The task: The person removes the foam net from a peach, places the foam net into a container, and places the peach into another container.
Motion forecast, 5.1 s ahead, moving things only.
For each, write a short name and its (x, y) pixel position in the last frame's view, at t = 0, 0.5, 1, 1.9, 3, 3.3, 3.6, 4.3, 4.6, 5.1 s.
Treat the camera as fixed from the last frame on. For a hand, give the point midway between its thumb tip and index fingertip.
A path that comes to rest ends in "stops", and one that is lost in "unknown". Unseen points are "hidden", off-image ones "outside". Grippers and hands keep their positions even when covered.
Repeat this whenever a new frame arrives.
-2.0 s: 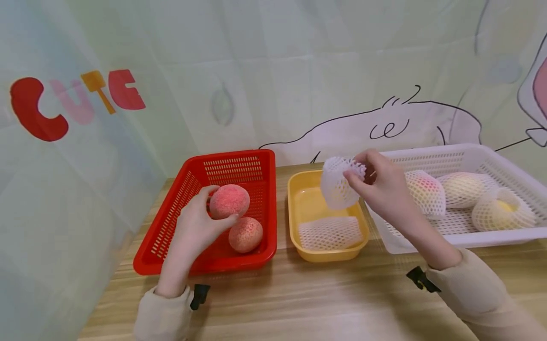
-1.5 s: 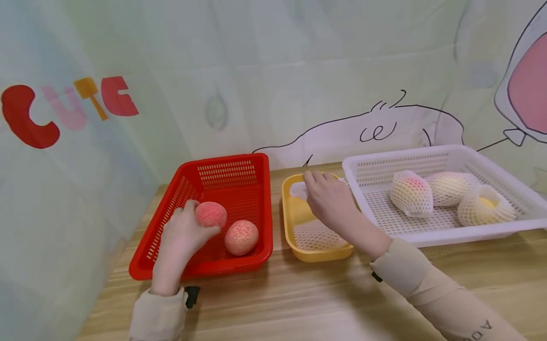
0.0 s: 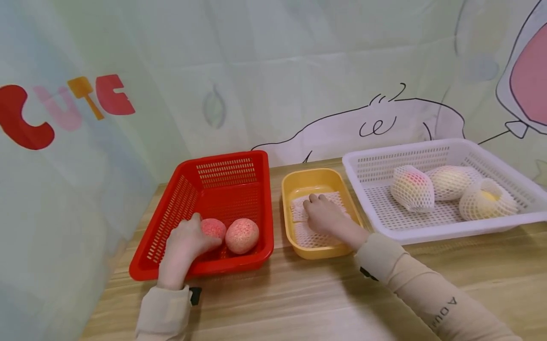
pink peach: (211, 233) (213, 234) (205, 248) stops
left hand: (202, 232) (203, 231) (204, 227) (208, 217) (247, 210) (263, 212) (277, 219) (287, 227) stops
right hand: (298, 210) (297, 210) (295, 205) (298, 197) (314, 195) (322, 201) (347, 195) (379, 188) (382, 183) (384, 173)

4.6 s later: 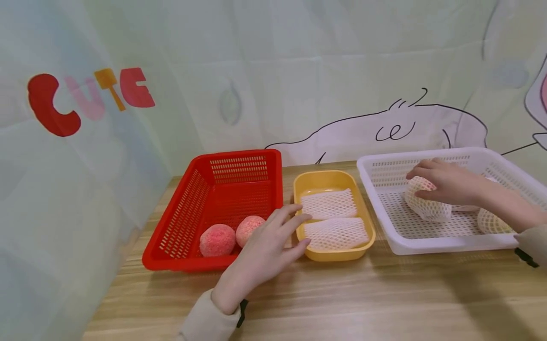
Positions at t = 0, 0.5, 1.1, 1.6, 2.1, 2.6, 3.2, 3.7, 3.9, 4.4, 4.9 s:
yellow peach with pink tip: (426, 197) (426, 197) (426, 198) (426, 197) (426, 198) (427, 200) (426, 192) (420, 184) (419, 183) (413, 180) (398, 184)
white foam net: (428, 201) (428, 201) (429, 203) (429, 203) (430, 204) (431, 206) (429, 198) (423, 191) (421, 191) (413, 186) (396, 190)
right hand: (397, 188) (399, 178) (399, 186) (399, 192) (398, 192) (398, 198) (397, 185) (395, 176) (396, 176) (390, 173) (376, 177)

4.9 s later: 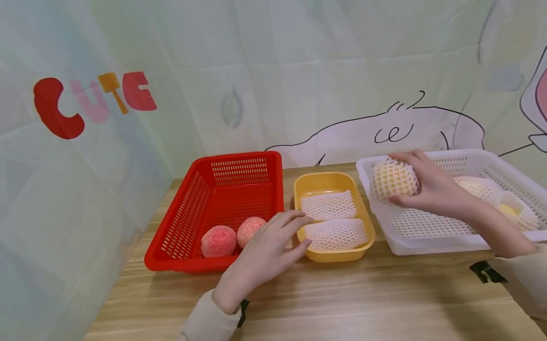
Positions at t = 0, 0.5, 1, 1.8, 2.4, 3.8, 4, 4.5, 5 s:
yellow peach with pink tip: (396, 183) (388, 184) (372, 189) (351, 194) (341, 197) (323, 210) (321, 214) (316, 218) (314, 216)
white foam net: (394, 188) (385, 189) (368, 192) (346, 198) (336, 200) (324, 209) stops
left hand: (302, 231) (300, 230) (303, 231) (307, 235) (305, 222) (305, 224) (304, 222) stops
right hand: (376, 178) (367, 179) (353, 181) (338, 183) (331, 185) (323, 188) stops

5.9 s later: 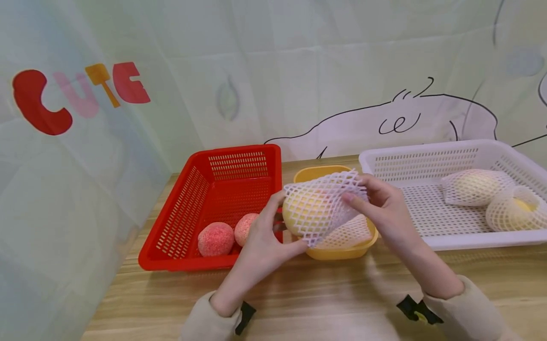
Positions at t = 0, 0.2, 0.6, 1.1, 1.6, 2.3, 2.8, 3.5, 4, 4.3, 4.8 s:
yellow peach with pink tip: (306, 212) (304, 211) (299, 206) (295, 203) (288, 199) (268, 193) (234, 200) (231, 208) (228, 195) (232, 192) (240, 198)
white foam net: (324, 206) (324, 205) (329, 198) (332, 194) (334, 191) (337, 185) (334, 172) (325, 178) (325, 184) (319, 187) (321, 194)
left hand: (294, 214) (293, 212) (288, 208) (285, 204) (278, 200) (260, 193) (235, 190) (226, 194) (224, 183) (227, 182) (232, 186)
right hand: (331, 193) (332, 192) (340, 188) (344, 185) (345, 184) (351, 177) (342, 158) (331, 164) (328, 165) (316, 167) (308, 192)

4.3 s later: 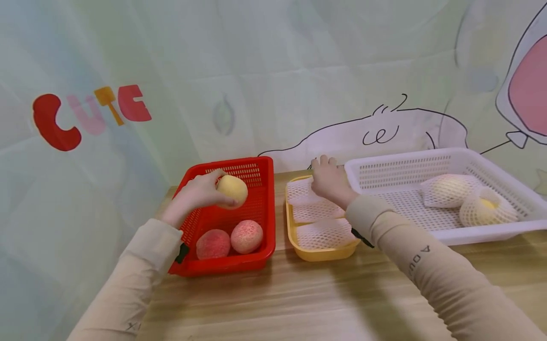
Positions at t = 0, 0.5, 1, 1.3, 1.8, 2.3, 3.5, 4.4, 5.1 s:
yellow peach with pink tip: (230, 191) (236, 198) (242, 205) (246, 208) (248, 207) (246, 195) stops
left hand: (224, 190) (228, 194) (231, 199) (235, 202) (235, 202) (235, 195) (237, 192) (247, 195) (279, 207)
right hand: (306, 175) (299, 198) (303, 206) (303, 205) (303, 203) (300, 195) (299, 193) (308, 186) (322, 189)

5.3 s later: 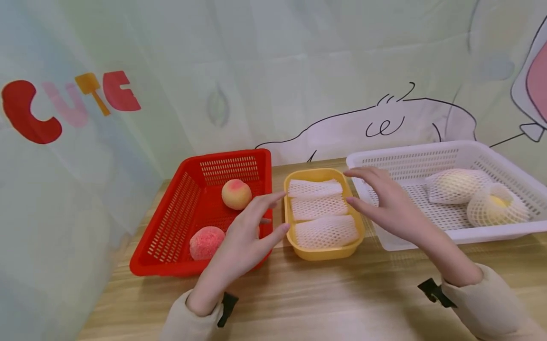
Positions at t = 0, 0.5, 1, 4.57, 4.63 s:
left hand: (278, 210) (283, 213) (282, 214) (282, 222) (282, 222)
right hand: (334, 188) (365, 193) (392, 197) unknown

